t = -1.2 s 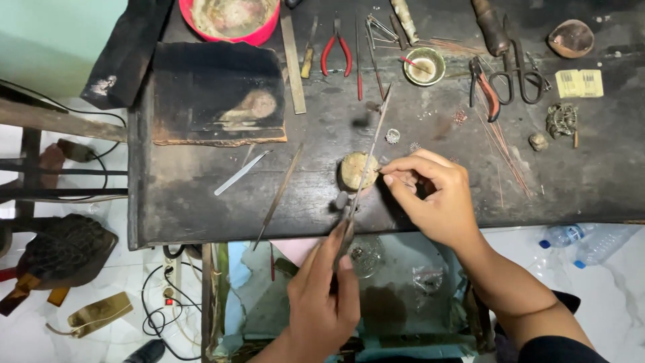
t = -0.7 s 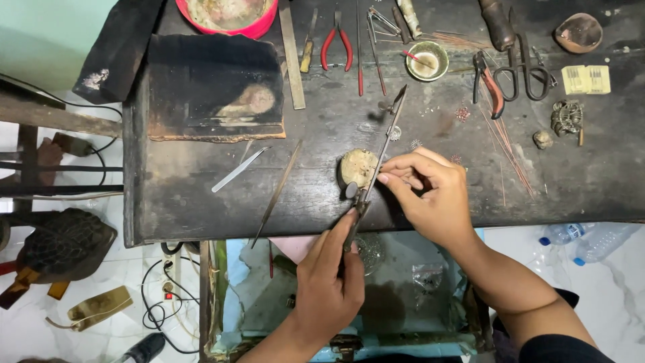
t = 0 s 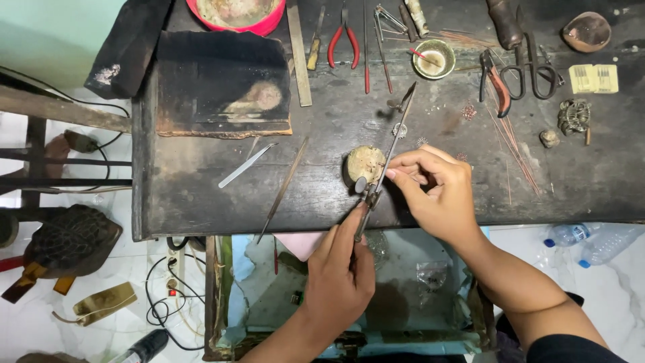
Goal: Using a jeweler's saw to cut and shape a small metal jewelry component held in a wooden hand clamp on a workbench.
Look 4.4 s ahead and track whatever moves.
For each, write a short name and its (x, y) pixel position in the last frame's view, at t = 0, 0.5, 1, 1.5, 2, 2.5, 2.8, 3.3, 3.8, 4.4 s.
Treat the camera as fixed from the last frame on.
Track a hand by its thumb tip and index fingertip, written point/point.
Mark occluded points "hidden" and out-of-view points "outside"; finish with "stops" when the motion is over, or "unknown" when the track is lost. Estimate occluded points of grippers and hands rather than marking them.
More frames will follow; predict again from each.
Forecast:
jeweler's saw: (384, 172) (380, 179) (380, 179) (378, 180) (383, 169) (378, 179) (380, 182) (380, 171) (383, 171) (368, 188)
left hand: (363, 240)/(363, 206) (362, 249)/(362, 215) (361, 250)/(361, 214) (360, 254)/(358, 219) (364, 233)/(367, 199) (362, 254)/(359, 219) (363, 256)/(361, 218) (367, 244)/(363, 207) (363, 235)/(364, 198) (348, 257)/(351, 225)

